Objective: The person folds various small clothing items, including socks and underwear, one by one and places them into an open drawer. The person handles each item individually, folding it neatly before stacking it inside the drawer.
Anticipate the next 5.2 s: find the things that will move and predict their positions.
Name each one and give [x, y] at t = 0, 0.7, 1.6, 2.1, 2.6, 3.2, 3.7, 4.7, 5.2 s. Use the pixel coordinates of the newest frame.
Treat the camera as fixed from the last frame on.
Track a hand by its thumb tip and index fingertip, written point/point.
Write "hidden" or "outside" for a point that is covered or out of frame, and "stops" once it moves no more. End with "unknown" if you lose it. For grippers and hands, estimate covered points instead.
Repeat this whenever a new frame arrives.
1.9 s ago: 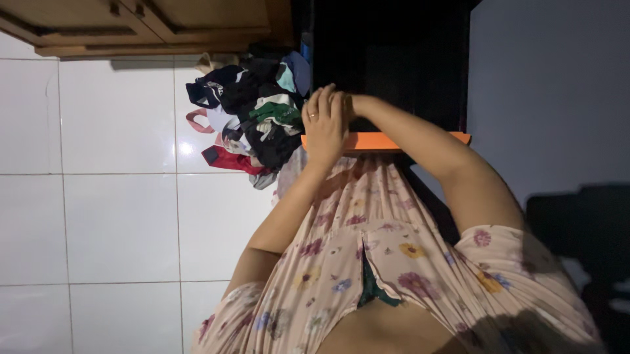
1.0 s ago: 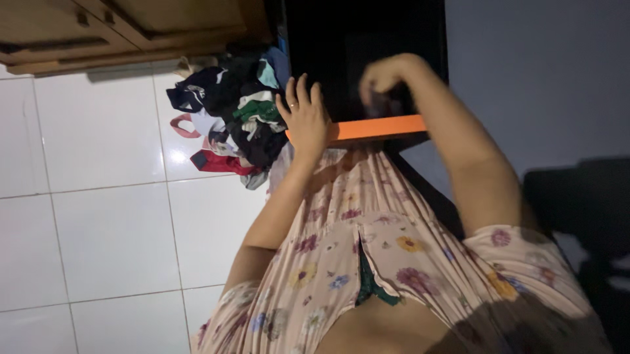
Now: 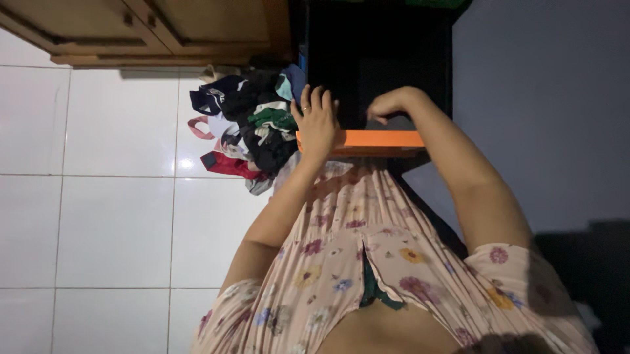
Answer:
dark gray folded sock: [386, 122] [334, 96] outside hidden hidden hidden hidden hidden hidden
green sock: [273, 119] [273, 119] [273, 119] [273, 119] [273, 119] [277, 85] [276, 66] [358, 43] [346, 42]
left hand: [334, 105]/[326, 92] [342, 93]/[316, 73] outside unknown
right hand: [377, 121]/[381, 126] [341, 93]/[328, 87] outside [305, 8]/outside [304, 33]/[298, 14] [319, 45]/[311, 37] [330, 52]/[323, 43] [361, 58]/[375, 33] [365, 61]/[373, 37]

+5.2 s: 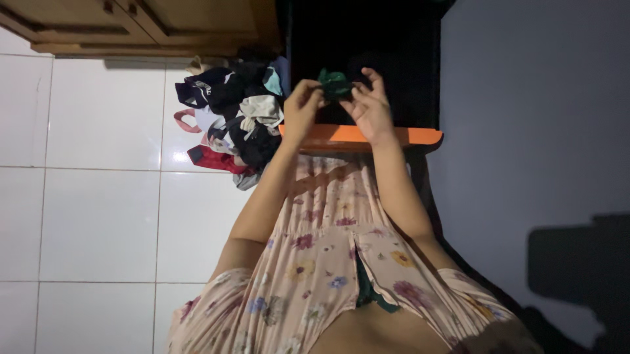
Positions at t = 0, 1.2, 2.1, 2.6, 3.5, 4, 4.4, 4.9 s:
green sock: [335, 85] [325, 83] [346, 97] [341, 98] [340, 81] [300, 99] [306, 101] [312, 105]
left hand: [321, 92]/[322, 88] [319, 91]/[315, 60] [338, 104]/[348, 90] [332, 104]/[348, 91] [290, 83]/[283, 100] [279, 113]/[272, 113] [270, 116]/[264, 118] [275, 130]/[276, 123]
right hand: [353, 93]/[362, 68] [345, 107]/[357, 62] [357, 74]/[373, 46] [368, 77]/[349, 81] [405, 59]/[395, 66] [340, 87]/[338, 79] [337, 80]/[332, 69] [278, 141]/[269, 141]

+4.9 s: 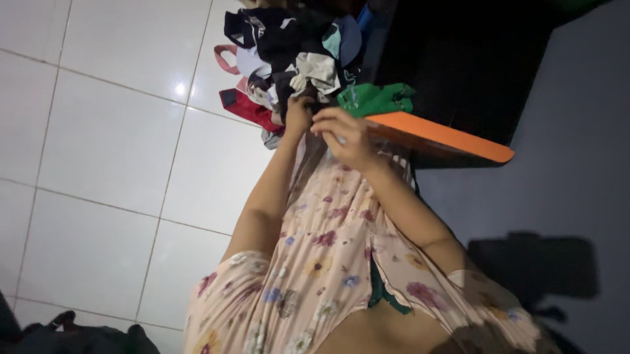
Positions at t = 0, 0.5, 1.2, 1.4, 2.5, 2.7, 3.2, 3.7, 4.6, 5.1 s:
green sock: [376, 98] [347, 106] hidden hidden hidden hidden hidden hidden hidden hidden
white sock with dark lettering: [318, 69] [318, 69] [318, 69] [318, 69] [318, 69] [318, 69] [318, 69] [318, 69] [311, 55] [334, 37]
left hand: [308, 103]/[312, 96] [304, 101]/[304, 85] [302, 103]/[294, 87] [312, 107]/[295, 90] [407, 86]/[405, 68] [400, 97]/[398, 89] [392, 100]/[389, 94] [369, 63]/[372, 55] [315, 63]/[310, 56] [315, 36]/[323, 23]
right hand: [328, 127]/[319, 126] [359, 113]/[355, 102] [388, 84]/[388, 83] [383, 76]/[383, 75] [438, 79]/[435, 48] [436, 89]/[428, 71] [426, 120]/[410, 113] [420, 102]/[410, 96] [413, 85]/[409, 78] [399, 71]/[418, 34]

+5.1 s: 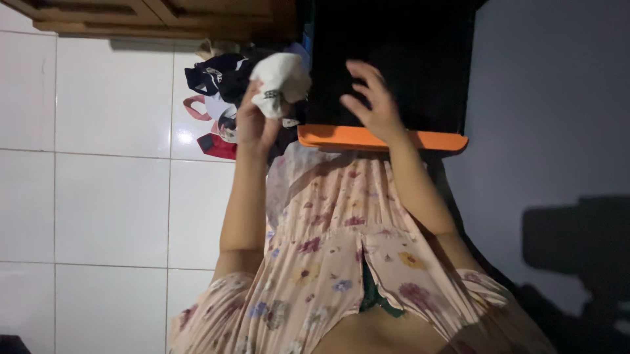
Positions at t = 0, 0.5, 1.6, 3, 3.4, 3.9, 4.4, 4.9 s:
white sock with dark lettering: [280, 81] [335, 88] hidden hidden hidden hidden hidden hidden
long black socks: hidden hidden [283, 107] [365, 62] [356, 62] [362, 51] [362, 73] [379, 71]
left hand: [259, 86]/[264, 72] [307, 65]/[318, 62] [283, 106]/[277, 100] [367, 67]/[365, 56] [353, 68]/[350, 55] [350, 76]/[352, 35] [349, 77]/[347, 39] [369, 93]/[375, 53]
right hand: [343, 101]/[351, 65] [353, 87]/[349, 61] [332, 116]/[336, 117] [377, 63]/[376, 59] [381, 73]/[391, 40] [371, 80]/[382, 49] [378, 90]/[378, 49] [380, 74]/[396, 37]

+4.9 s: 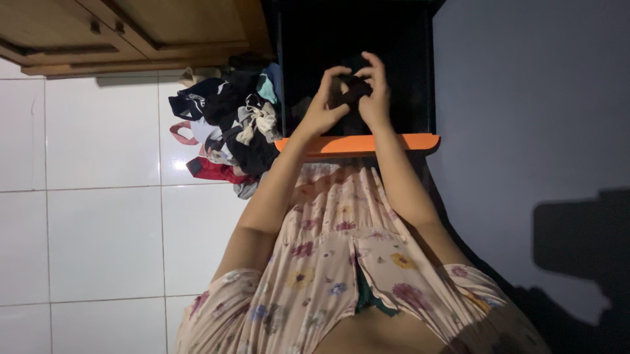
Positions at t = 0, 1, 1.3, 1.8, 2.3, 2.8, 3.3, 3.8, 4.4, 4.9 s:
long black socks: [352, 88] [339, 89] [351, 92] [351, 99] [350, 83] [360, 84] [362, 82] [358, 88] [358, 105] [358, 105]
cream string bundle: [251, 122] [251, 122] [251, 122] [251, 122] [251, 122] [251, 122] [251, 122] [251, 122] [256, 119] [263, 115]
left hand: [345, 109]/[346, 73] [322, 97]/[323, 66] [342, 96]/[350, 86] [331, 83]/[347, 86] [315, 76]/[317, 72] [296, 76]/[301, 68] [311, 72]/[310, 88] [332, 88]/[327, 80] [270, 114]/[269, 108] [273, 127]/[269, 120]
right hand: [355, 90]/[365, 56] [348, 106]/[349, 59] [361, 76]/[373, 45] [370, 81]/[351, 75] [400, 73]/[406, 64] [425, 75]/[436, 68] [428, 74]/[437, 67] [379, 77]/[384, 63] [370, 83]/[369, 80] [368, 89]/[366, 86]

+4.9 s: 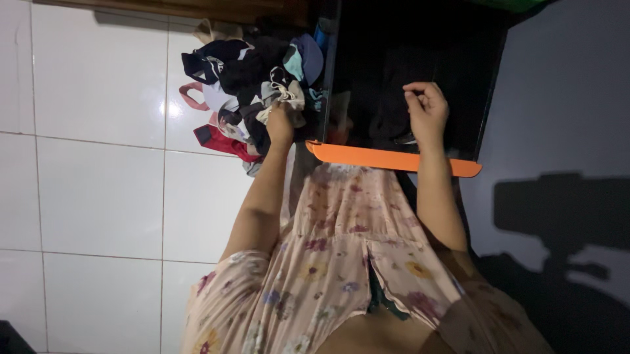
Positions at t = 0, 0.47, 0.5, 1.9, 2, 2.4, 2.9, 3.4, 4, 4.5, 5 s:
cream string bundle: [282, 96] [287, 72] [293, 69] [424, 108] [418, 101] stops
small beige printed sock: [297, 106] [297, 106] [297, 106] [297, 106] [297, 106] [297, 106] [297, 91] [287, 86] [350, 102] [385, 91] [370, 85]
left hand: [289, 110]/[286, 102] [275, 82]/[277, 74] [276, 79]/[279, 72] [365, 127]/[369, 117] [363, 121]/[366, 111] [281, 89]/[283, 84] [300, 117]/[299, 105] [273, 85]/[267, 76] [332, 110]/[333, 70] [327, 85]/[330, 66] [269, 92]/[269, 82]
right hand: [406, 92]/[406, 90] [397, 87]/[400, 76] [394, 88]/[399, 73] [441, 99]/[438, 96] [425, 96]/[424, 93] [337, 94]/[335, 87] [337, 100]/[336, 93] [338, 95]/[336, 87] [367, 76]/[346, 69] [384, 81]/[391, 59] [370, 97]/[377, 77]

